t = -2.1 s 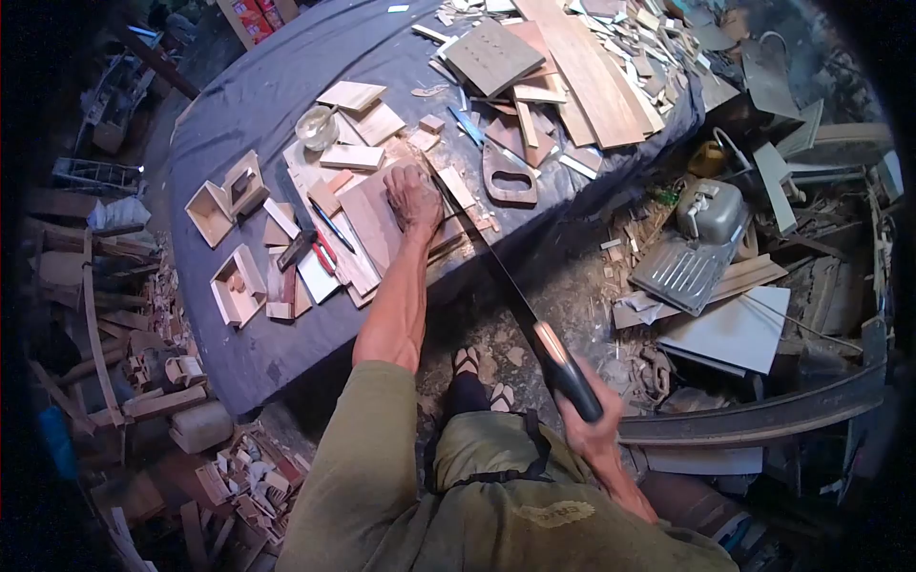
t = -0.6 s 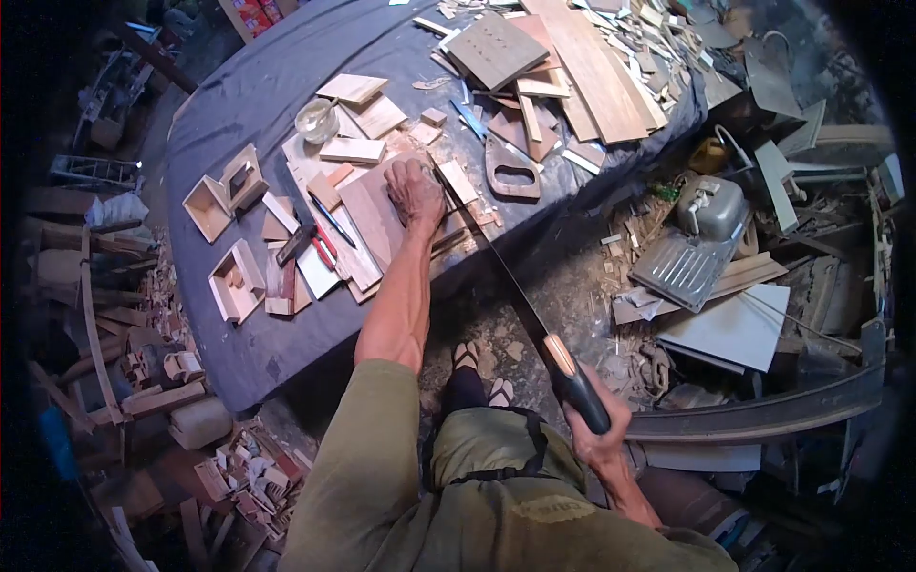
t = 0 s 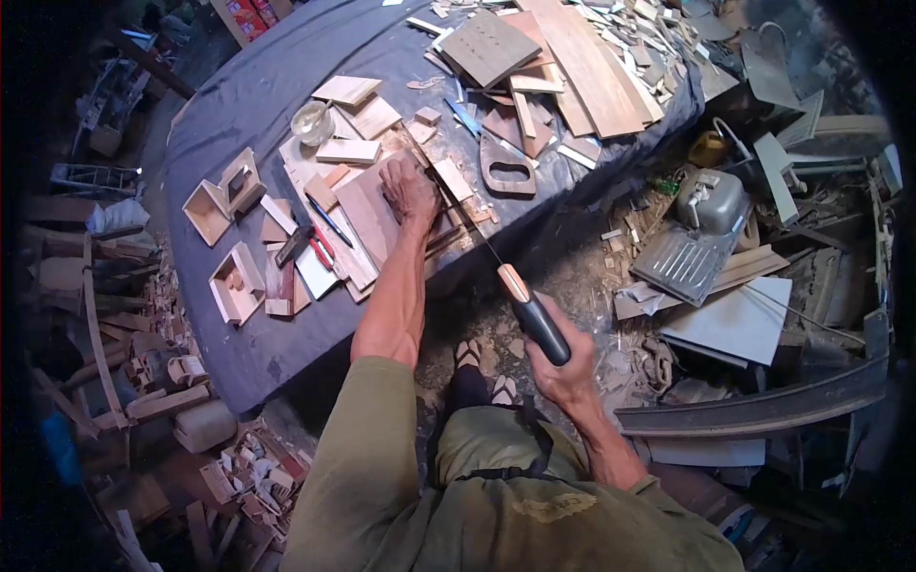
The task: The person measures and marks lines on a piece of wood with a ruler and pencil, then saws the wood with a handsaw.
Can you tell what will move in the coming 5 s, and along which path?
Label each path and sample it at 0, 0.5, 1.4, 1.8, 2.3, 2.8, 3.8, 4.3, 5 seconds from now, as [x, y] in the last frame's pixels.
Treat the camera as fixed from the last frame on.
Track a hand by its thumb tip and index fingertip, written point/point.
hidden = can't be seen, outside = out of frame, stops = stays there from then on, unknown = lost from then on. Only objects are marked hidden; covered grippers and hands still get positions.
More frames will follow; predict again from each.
handsaw with black and orange handle: [491, 249] [504, 270] [523, 301] [524, 303] [499, 261] [488, 247] [495, 242] [500, 247] [532, 289]
right hand: [533, 343]/[537, 297] [546, 369]/[555, 324] [562, 390]/[569, 347] [559, 393]/[571, 350] [540, 358]/[548, 314] [527, 337]/[534, 291] [533, 327]/[543, 282] [538, 336]/[544, 291] [580, 389]/[588, 343]

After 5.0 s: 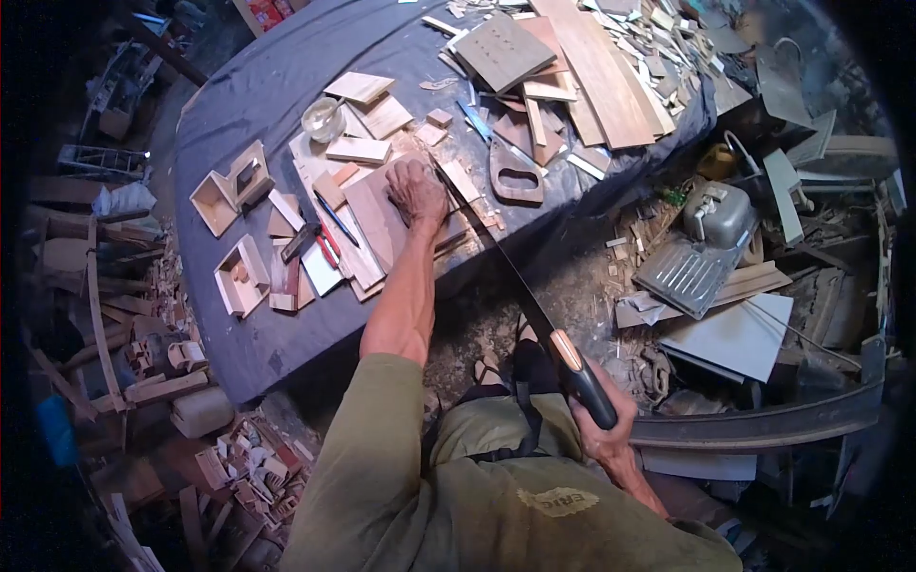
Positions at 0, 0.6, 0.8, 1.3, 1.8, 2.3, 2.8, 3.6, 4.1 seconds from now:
handsaw with black and orange handle: [534, 300] [510, 263] [512, 270] [522, 288] [532, 287] [537, 292] [536, 296] [535, 302] [527, 296]
left hand: [427, 174]/[424, 171] [424, 172]/[421, 166] [421, 167]/[419, 162] [438, 190]/[426, 171] [448, 210]/[427, 178] [446, 211]/[430, 182] [443, 209]/[434, 183] [440, 209]/[433, 187] [442, 212]/[432, 191]
right hand: [576, 400]/[585, 356] [551, 359]/[559, 311] [548, 366]/[558, 321] [559, 385]/[571, 339] [567, 386]/[583, 345] [572, 389]/[586, 344] [574, 393]/[586, 350] [574, 394]/[586, 352] [563, 379]/[573, 340]

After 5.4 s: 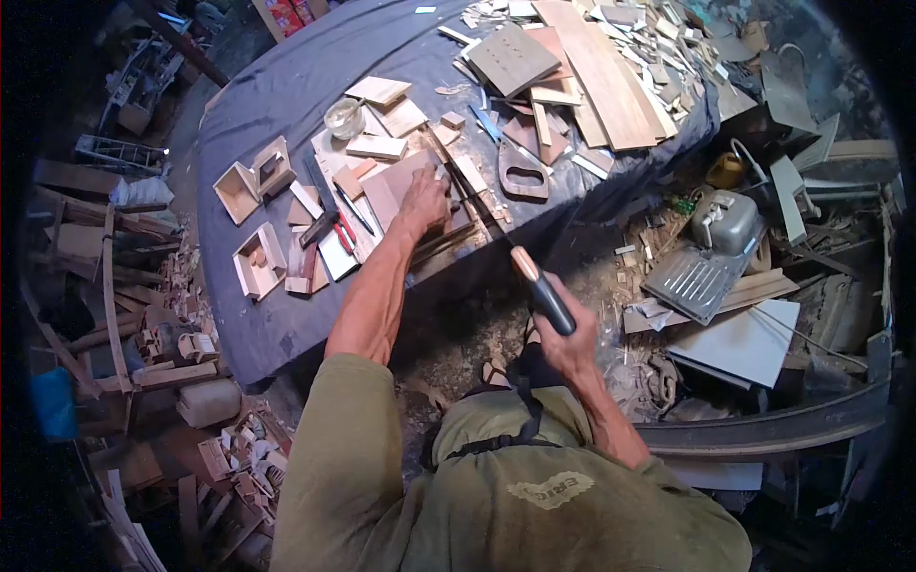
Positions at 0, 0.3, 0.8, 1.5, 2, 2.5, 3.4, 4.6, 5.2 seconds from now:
handsaw with black and orange handle: [501, 232] [511, 244] [509, 241] [524, 267] [514, 247] [505, 234] [530, 271] [521, 262] [509, 245]
right hand: [546, 327]/[549, 287] [550, 336]/[556, 293] [546, 328]/[551, 284] [561, 354]/[568, 310] [553, 334]/[560, 289] [542, 319]/[546, 279] [563, 354]/[570, 314] [558, 351]/[567, 311] [546, 333]/[552, 291]

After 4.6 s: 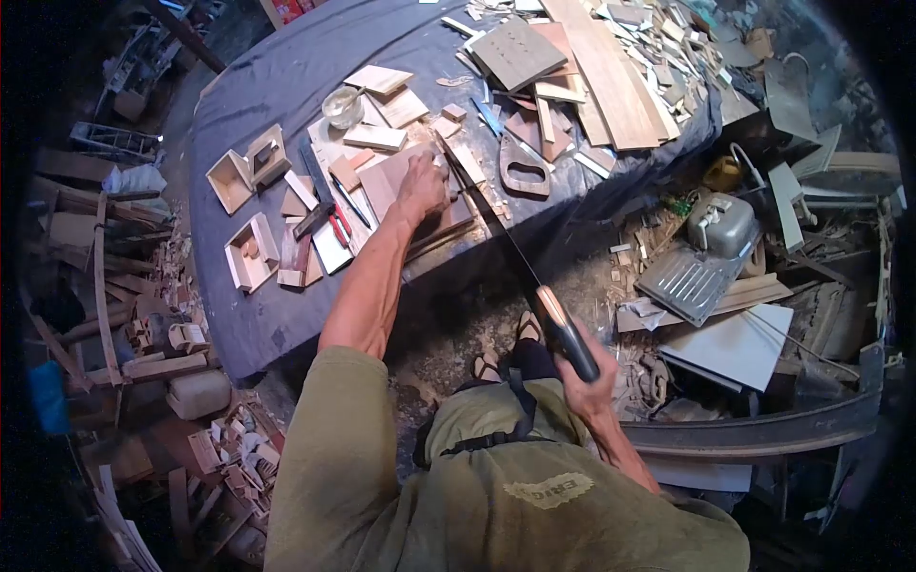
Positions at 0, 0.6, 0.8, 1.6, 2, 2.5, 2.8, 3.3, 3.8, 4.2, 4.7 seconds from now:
handsaw with black and orange handle: [524, 262] [513, 244] [511, 244] [535, 268] [526, 252] [539, 262] [514, 227] [521, 249] [520, 244] [515, 239] [532, 268]
right hand: [559, 353]/[569, 313] [547, 334]/[554, 292] [543, 338]/[551, 296] [570, 361]/[580, 320] [562, 344]/[571, 298] [572, 355]/[583, 311] [547, 312]/[554, 268] [553, 341]/[560, 299] [553, 334]/[559, 291] [553, 335]/[558, 292] [567, 360]/[577, 315]

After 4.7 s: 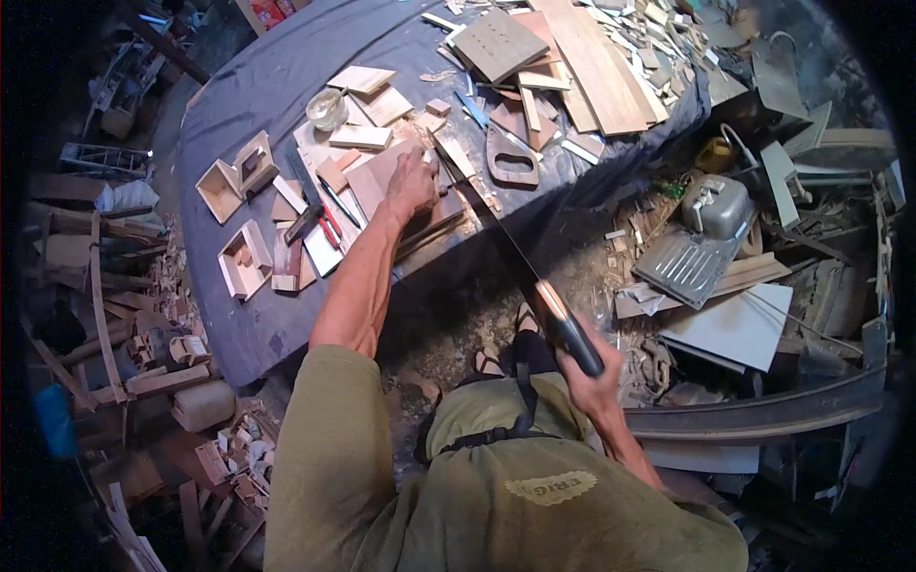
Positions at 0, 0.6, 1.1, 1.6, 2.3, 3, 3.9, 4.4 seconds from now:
handsaw with black and orange handle: [522, 257] [505, 233] [508, 241] [504, 232] [530, 260] [529, 244] [525, 246] [548, 242]
left hand: [440, 187]/[432, 171] [440, 190]/[431, 174] [437, 197]/[433, 180] [439, 189]/[432, 174] [443, 187]/[431, 173] [432, 175]/[419, 142] [426, 166]/[420, 154] [428, 166]/[425, 152]
right hand: [563, 349]/[570, 303] [542, 323]/[550, 279] [546, 332]/[553, 289] [540, 317]/[546, 273] [566, 345]/[573, 303] [570, 332]/[576, 287] [560, 333]/[570, 291] [579, 333]/[593, 290]

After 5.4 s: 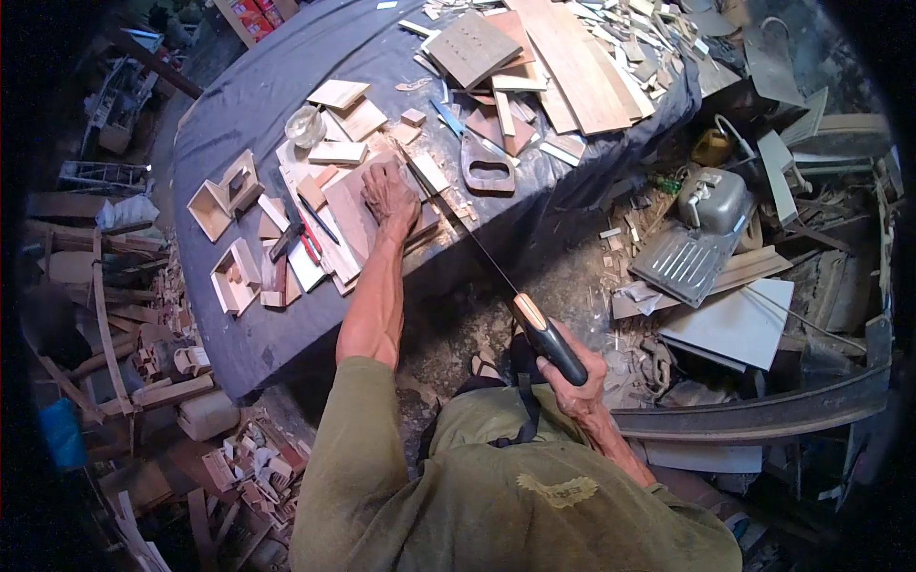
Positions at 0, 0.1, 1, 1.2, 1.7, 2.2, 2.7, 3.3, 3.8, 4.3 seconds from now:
handsaw with black and orange handle: [501, 273] [499, 274] [486, 274] [468, 248] [465, 246] [468, 248] [467, 248] [465, 248] [465, 244] [480, 261]
right hand: [543, 365]/[552, 321] [542, 367]/[551, 324] [534, 367]/[539, 324] [507, 339]/[513, 295] [505, 333]/[509, 288] [505, 334]/[513, 291] [504, 343]/[517, 295] [501, 342]/[514, 294] [510, 330]/[515, 282] [523, 356]/[527, 307]

